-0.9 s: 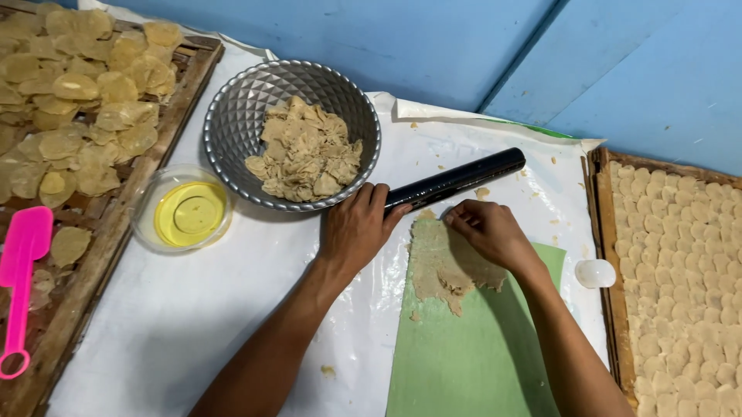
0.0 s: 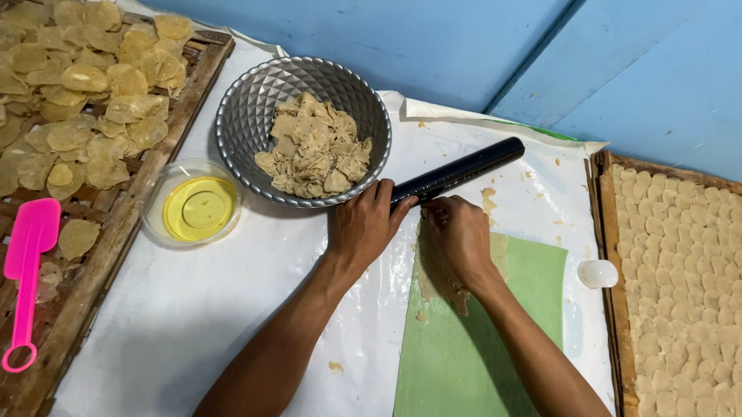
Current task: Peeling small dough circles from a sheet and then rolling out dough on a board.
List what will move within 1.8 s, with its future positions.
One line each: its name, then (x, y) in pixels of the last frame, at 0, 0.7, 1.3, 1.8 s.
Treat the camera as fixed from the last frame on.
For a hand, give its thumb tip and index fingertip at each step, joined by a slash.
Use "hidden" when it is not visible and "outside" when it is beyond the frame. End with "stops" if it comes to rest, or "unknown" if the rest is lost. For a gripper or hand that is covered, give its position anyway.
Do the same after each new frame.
small scrap of beige dough: (430, 213) (424, 232) (484, 241) (498, 189)
right hand: (433, 215)/(430, 207) (429, 259)/(419, 227) (478, 245)/(479, 236) (500, 188)/(502, 182)

